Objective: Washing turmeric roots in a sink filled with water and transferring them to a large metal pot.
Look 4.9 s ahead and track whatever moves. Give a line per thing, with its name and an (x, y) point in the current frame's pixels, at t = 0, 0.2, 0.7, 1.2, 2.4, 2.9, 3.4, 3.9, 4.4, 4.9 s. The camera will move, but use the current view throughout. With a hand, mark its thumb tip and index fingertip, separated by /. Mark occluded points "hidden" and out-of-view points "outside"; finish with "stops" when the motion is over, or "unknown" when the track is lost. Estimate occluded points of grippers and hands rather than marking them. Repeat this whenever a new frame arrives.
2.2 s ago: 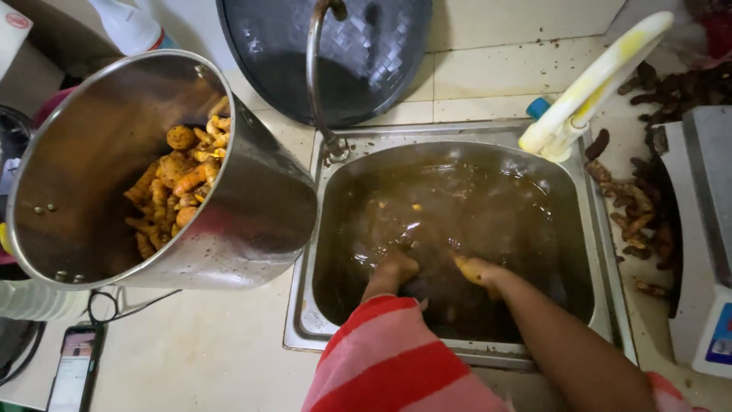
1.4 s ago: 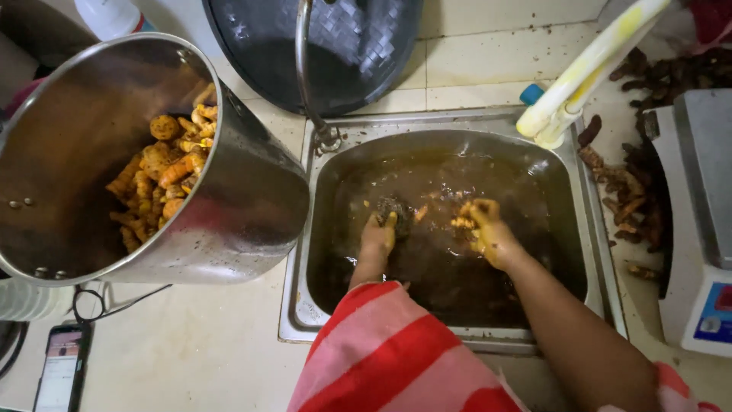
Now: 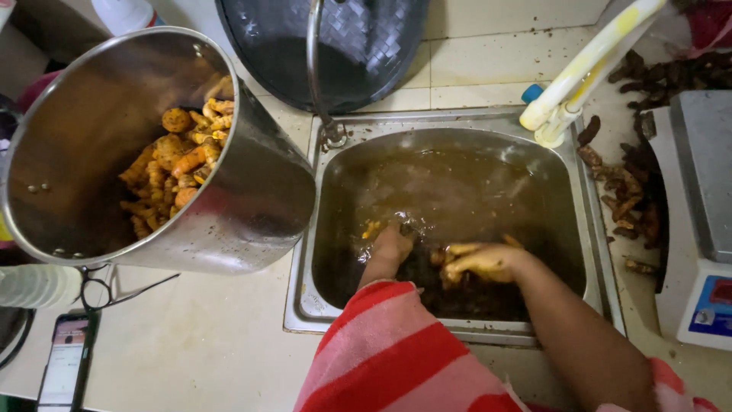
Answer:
steel wool scrubber: (404, 230) (401, 231) (423, 223) (470, 233) (430, 223) (454, 229) (429, 226) (447, 230) (455, 237) (450, 233)
handful of turmeric roots: (448, 264) (456, 248) (466, 229) (479, 245) (463, 228) (470, 242) (463, 224) (463, 233) (471, 245) (466, 240)
left hand: (414, 235)/(403, 229) (409, 241)/(405, 228) (424, 242)/(428, 217) (469, 244)/(472, 226) (419, 237)/(420, 214) (454, 244)/(452, 220) (420, 239)/(423, 223) (437, 240)/(444, 220) (444, 249)/(452, 226) (441, 240)/(450, 220)
right hand: (450, 271)/(443, 265) (463, 236)/(443, 230) (469, 207)/(458, 219) (471, 194)/(464, 227) (471, 207)/(459, 211) (463, 220)/(457, 221) (470, 213)/(456, 211) (460, 219)/(457, 221) (453, 231)/(450, 225) (458, 226)/(453, 221)

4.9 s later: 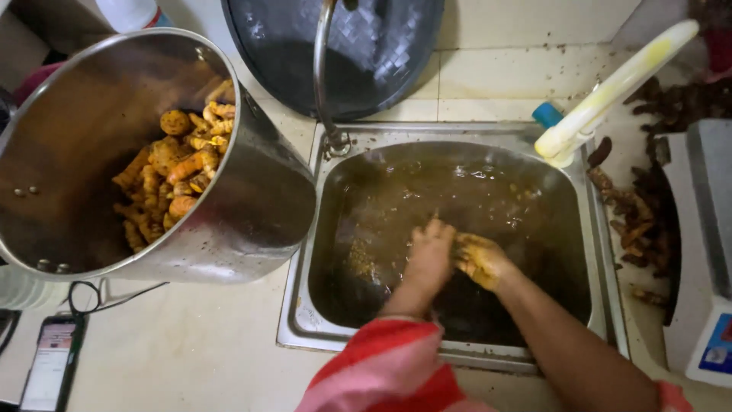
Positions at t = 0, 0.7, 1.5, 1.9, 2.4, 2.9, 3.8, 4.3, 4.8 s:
steel wool scrubber: (451, 247) (455, 243) (459, 248) (469, 256) (461, 247) (443, 240) (466, 249) (447, 243) (452, 245)
handful of turmeric roots: (465, 254) (468, 262) (471, 260) (476, 266) (476, 258) (466, 255) (473, 265) (469, 251) (470, 252)
left hand: (441, 255)/(451, 235) (446, 263)/(448, 233) (449, 265)/(455, 239) (451, 255)/(470, 246) (451, 257)/(459, 239) (430, 252)/(441, 234) (457, 262)/(467, 239) (440, 252)/(446, 238) (450, 258)/(451, 236)
right hand: (458, 239)/(453, 234) (456, 247)/(445, 242) (463, 237)/(457, 242) (460, 235)/(454, 239) (468, 234)/(466, 243) (468, 226)/(469, 247) (473, 231)/(464, 232) (474, 223)/(462, 250) (460, 248)/(453, 235)

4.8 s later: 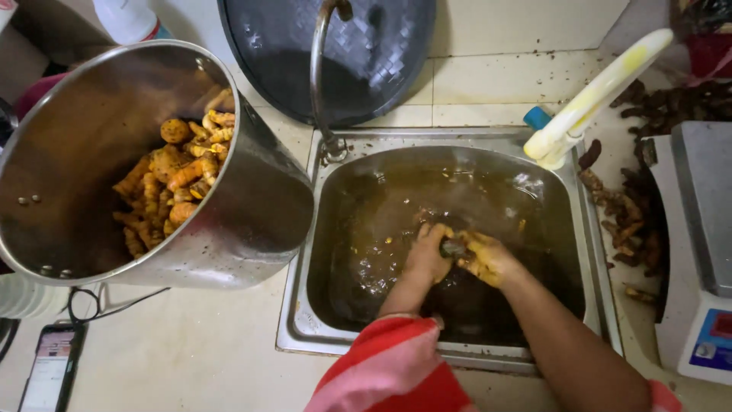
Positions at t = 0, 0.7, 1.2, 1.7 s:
steel wool scrubber: (451, 247) (435, 241) (417, 241) (413, 241)
handful of turmeric roots: (468, 254) (457, 241) (461, 242) (455, 238)
left hand: (449, 260)/(449, 238) (434, 247)/(439, 234) (418, 251)/(419, 237) (416, 253)/(417, 240)

